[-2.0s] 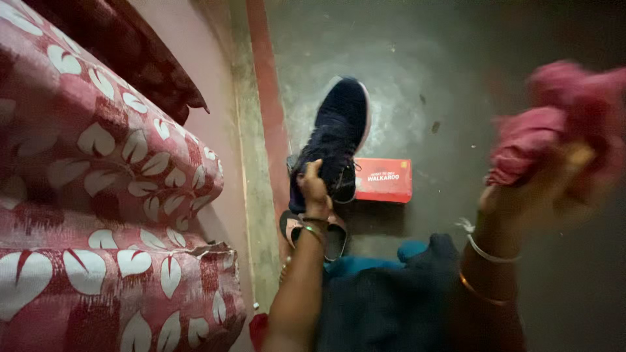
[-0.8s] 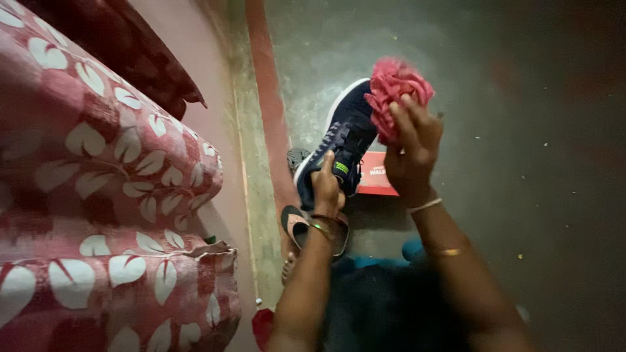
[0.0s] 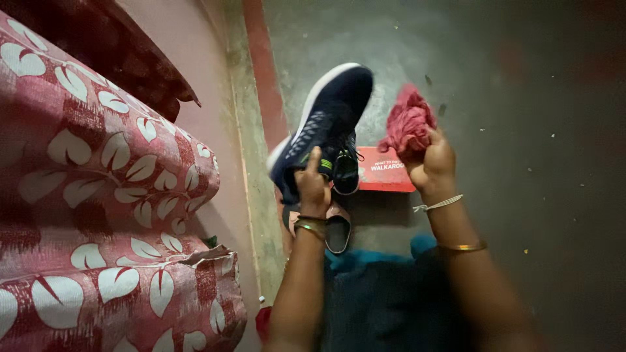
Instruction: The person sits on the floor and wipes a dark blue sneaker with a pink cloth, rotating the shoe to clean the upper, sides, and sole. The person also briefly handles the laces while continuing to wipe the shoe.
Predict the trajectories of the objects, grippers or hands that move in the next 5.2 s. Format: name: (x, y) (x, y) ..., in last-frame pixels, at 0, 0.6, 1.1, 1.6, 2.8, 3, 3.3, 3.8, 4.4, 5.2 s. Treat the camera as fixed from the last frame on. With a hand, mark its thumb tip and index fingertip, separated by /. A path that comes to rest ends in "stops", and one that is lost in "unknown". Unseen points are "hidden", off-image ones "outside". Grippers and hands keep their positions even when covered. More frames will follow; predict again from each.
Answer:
dark blue sneaker with white sole: (323, 127) (335, 142) (323, 148) (324, 146) (339, 140) (352, 136) (343, 139) (333, 136) (317, 138) (338, 146)
pink cloth: (409, 123) (425, 123) (369, 110) (403, 95) (418, 91) (446, 91) (380, 100) (366, 130) (337, 160) (410, 107)
left hand: (314, 151)/(318, 147) (328, 156)/(340, 151) (342, 170)/(343, 156) (342, 165)/(343, 156) (326, 160)/(333, 152) (307, 152)/(329, 143) (299, 154)/(325, 144) (291, 158)/(316, 144) (282, 165)/(302, 148) (352, 166)/(357, 168)
right hand: (422, 127)/(417, 128) (407, 148)/(431, 113) (372, 143)/(373, 112) (398, 129)/(403, 101) (425, 112)/(432, 84) (443, 111)/(458, 84) (379, 140)/(378, 115) (390, 137)/(380, 115) (350, 169)/(342, 148) (406, 124)/(405, 104)

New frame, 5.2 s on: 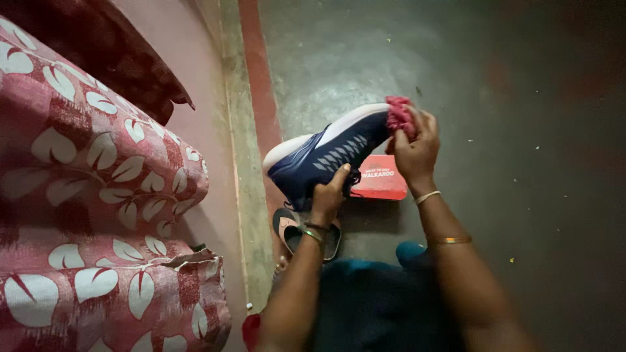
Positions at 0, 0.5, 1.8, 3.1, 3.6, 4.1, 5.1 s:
dark blue sneaker with white sole: (331, 154) (326, 155) (324, 155) (330, 150) (331, 144) (328, 134) (349, 145)
pink cloth: (400, 116) (374, 122) (381, 122) (391, 113) (365, 130) (386, 128) (411, 123)
left hand: (344, 174)/(349, 175) (350, 171)/(350, 167) (351, 173)/(352, 168) (333, 165)/(334, 160) (308, 161)/(318, 151) (291, 160)/(307, 147) (339, 162)/(338, 155)
right hand: (397, 133)/(395, 113) (382, 139)/(381, 116) (383, 135)/(384, 110) (391, 130)/(390, 108) (371, 152)/(364, 128) (384, 132)/(384, 123) (404, 111)/(416, 110)

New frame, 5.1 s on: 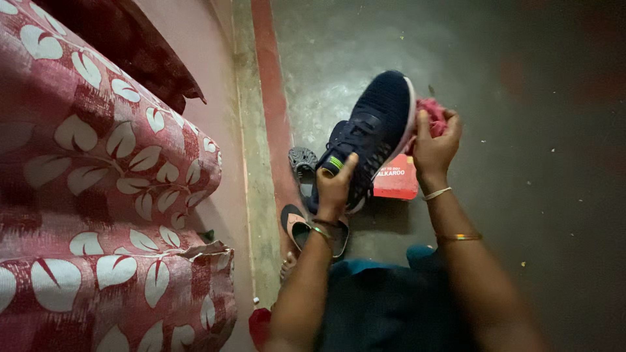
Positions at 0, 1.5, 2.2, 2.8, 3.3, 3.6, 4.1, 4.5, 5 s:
dark blue sneaker with white sole: (365, 140) (354, 154) (348, 149) (323, 150) (354, 154) (366, 152) (316, 150) (296, 148) (301, 136)
pink cloth: (429, 119) (376, 125) (359, 136) (343, 162) (367, 133) (403, 118) (340, 169) (367, 170) (342, 144)
left hand: (354, 156)/(353, 150) (331, 149)/(346, 146) (325, 153)/(335, 150) (298, 155)/(308, 149) (332, 154)/(342, 153) (351, 156)/(351, 151) (290, 158)/(301, 149) (268, 160)/(278, 145) (277, 154)/(292, 140)
right hand: (423, 107)/(435, 106) (377, 147)/(378, 126) (369, 152)/(362, 134) (351, 186)/(337, 164) (375, 150)/(372, 130) (397, 128)/(401, 114) (341, 190)/(335, 175) (364, 183)/(355, 175) (348, 160)/(337, 140)

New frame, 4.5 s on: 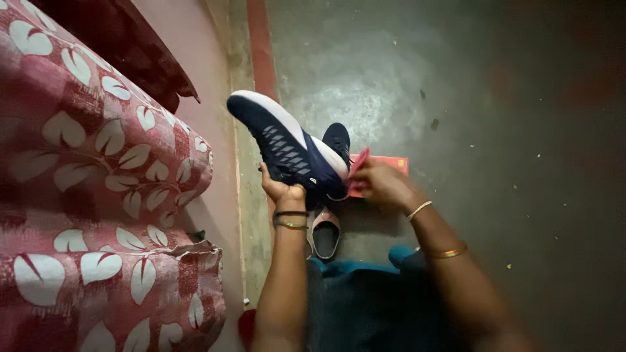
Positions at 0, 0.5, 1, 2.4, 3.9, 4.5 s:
dark blue sneaker with white sole: (289, 149) (294, 137) (312, 141) (330, 141) (346, 146) (328, 152)
pink cloth: (358, 170) (333, 144) (360, 121) (363, 116) (404, 132) (422, 109)
left hand: (261, 161)/(271, 146) (270, 155)/(284, 141) (291, 152)/(304, 143) (317, 154)/(325, 152) (304, 157)/(325, 150) (341, 162)/(342, 163)
right hand: (356, 184)/(347, 176) (339, 160)/(329, 140) (339, 159)/(340, 136) (363, 140)/(360, 113) (387, 128)/(392, 118) (416, 126)/(421, 109)

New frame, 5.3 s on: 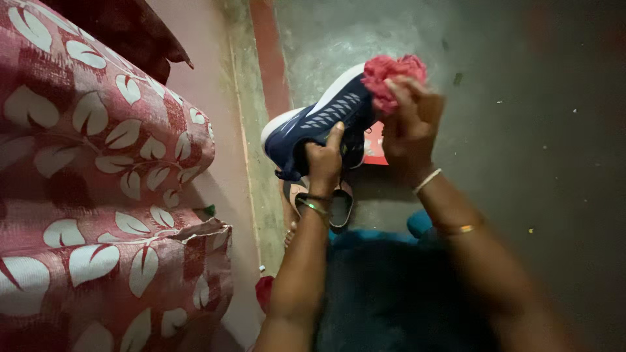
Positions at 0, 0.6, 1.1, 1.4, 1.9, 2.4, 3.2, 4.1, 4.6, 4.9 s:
dark blue sneaker with white sole: (328, 119) (334, 116) (351, 117) (355, 115) (329, 109) (359, 118) (334, 111) (338, 116) stops
pink cloth: (391, 78) (389, 74) (356, 99) (395, 68) (328, 122) (401, 66) (374, 105) (384, 98) (367, 114) (413, 81)
left hand: (340, 128)/(343, 129) (334, 126)/(335, 122) (322, 124)/(332, 119) (330, 126)/(340, 122) (298, 131)/(309, 122) (323, 136)/(333, 117) (304, 128)/(316, 119) (364, 140)/(364, 133) (362, 142)/(361, 138) (357, 139)/(357, 137)
right hand: (385, 110)/(383, 87) (390, 111)/(388, 83) (353, 132)/(349, 113) (394, 88)/(404, 69) (338, 150)/(334, 131) (405, 87)/(412, 62) (382, 119)/(379, 104) (382, 107)/(380, 90) (366, 126)/(361, 103) (410, 89)/(411, 70)

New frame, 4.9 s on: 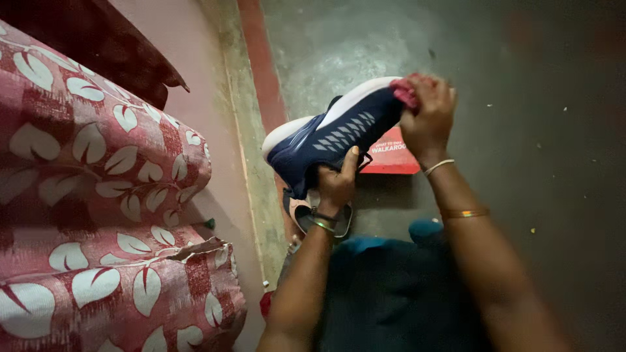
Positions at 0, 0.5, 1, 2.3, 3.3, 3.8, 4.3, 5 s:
dark blue sneaker with white sole: (335, 132) (336, 131) (353, 135) (379, 138) (303, 154) (353, 154) (294, 145) (311, 146)
pink cloth: (405, 93) (356, 127) (379, 116) (435, 124) (356, 174) (370, 155) (341, 173) (339, 170)
left hand: (354, 150)/(354, 148) (338, 144)/(343, 145) (323, 143)/(335, 137) (385, 186)/(374, 159) (284, 158)/(303, 145) (344, 155)/(349, 151) (287, 151)/(291, 146) (302, 154)/(309, 158)
right hand: (403, 100)/(403, 82) (365, 136)/(354, 115) (384, 131)/(377, 108) (415, 101)/(412, 112) (352, 192)/(344, 177) (378, 166)/(371, 145) (350, 197)/(339, 181) (354, 190)/(341, 174)

